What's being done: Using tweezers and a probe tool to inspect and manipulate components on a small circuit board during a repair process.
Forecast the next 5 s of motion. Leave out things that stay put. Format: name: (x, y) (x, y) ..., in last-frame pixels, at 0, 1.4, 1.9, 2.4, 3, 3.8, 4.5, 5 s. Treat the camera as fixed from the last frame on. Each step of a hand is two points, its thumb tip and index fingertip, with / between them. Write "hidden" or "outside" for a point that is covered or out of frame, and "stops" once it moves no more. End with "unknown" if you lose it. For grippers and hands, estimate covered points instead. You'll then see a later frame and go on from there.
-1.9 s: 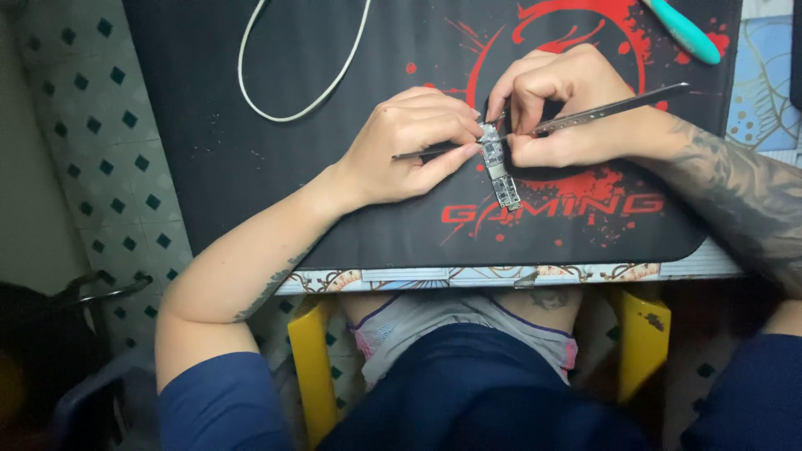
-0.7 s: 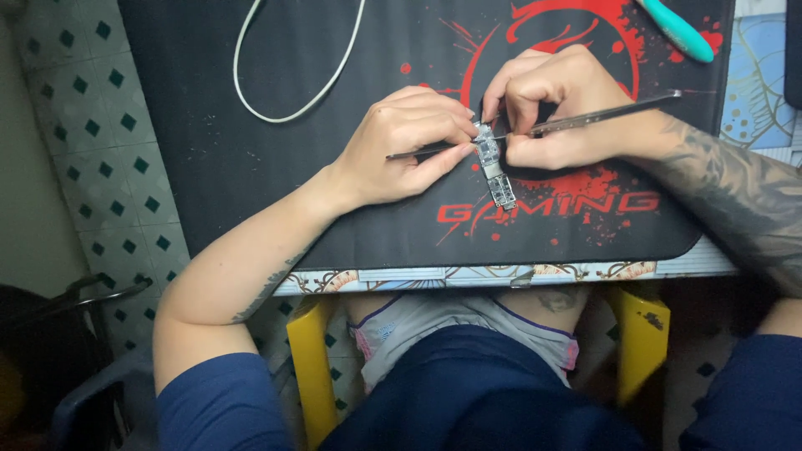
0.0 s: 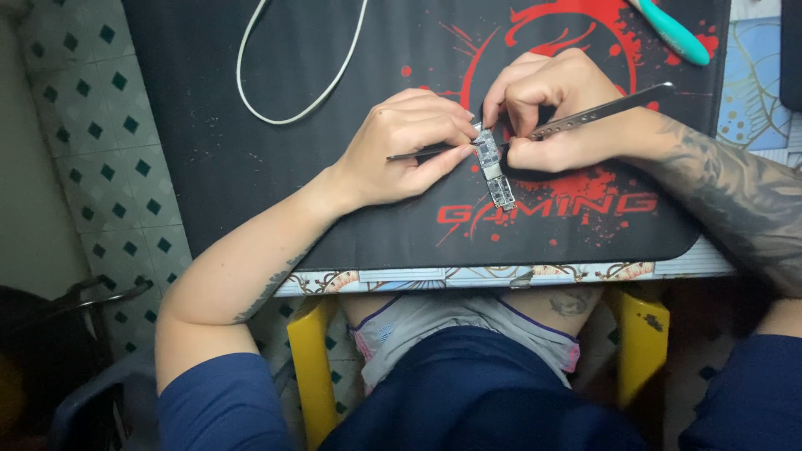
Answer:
right hand: (507, 142)/(542, 138) (496, 145)/(541, 140) (494, 146)/(537, 141) (492, 149)/(535, 142) (493, 149)/(535, 145) (494, 152)/(532, 143) (503, 146)/(533, 143) (497, 144)/(531, 141)

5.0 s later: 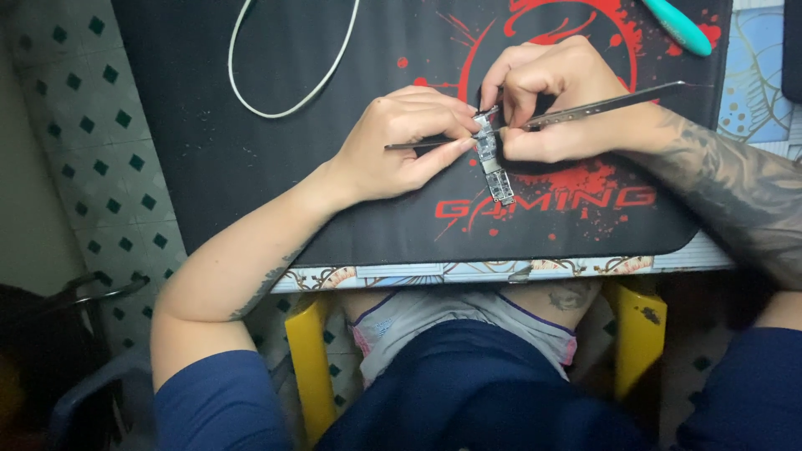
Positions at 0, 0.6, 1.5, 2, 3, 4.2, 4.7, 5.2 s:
small circuit board: (490, 159) (491, 159) (492, 158) (493, 158) (498, 172) (485, 143) (463, 117) (544, 68)
black tweezers: (430, 143) (430, 143) (430, 143) (431, 141) (387, 122) (394, 144) (349, 94) (351, 86)
metal probe tool: (590, 108) (585, 116) (588, 111) (590, 112) (545, 89) (538, 94) (542, 91) (603, 162)
left hand: (473, 142)/(466, 144) (470, 141)/(466, 143) (473, 140)/(466, 142) (470, 138)/(466, 143) (434, 101)/(422, 114) (426, 133)/(434, 135) (357, 84)/(385, 103) (361, 74)/(388, 79)
right hand: (497, 136)/(532, 132) (495, 137)/(530, 135) (494, 136)/(532, 133) (497, 131)/(537, 133) (501, 81)/(489, 72) (478, 105)/(496, 85) (476, 120)/(474, 84) (521, 104)/(528, 121)

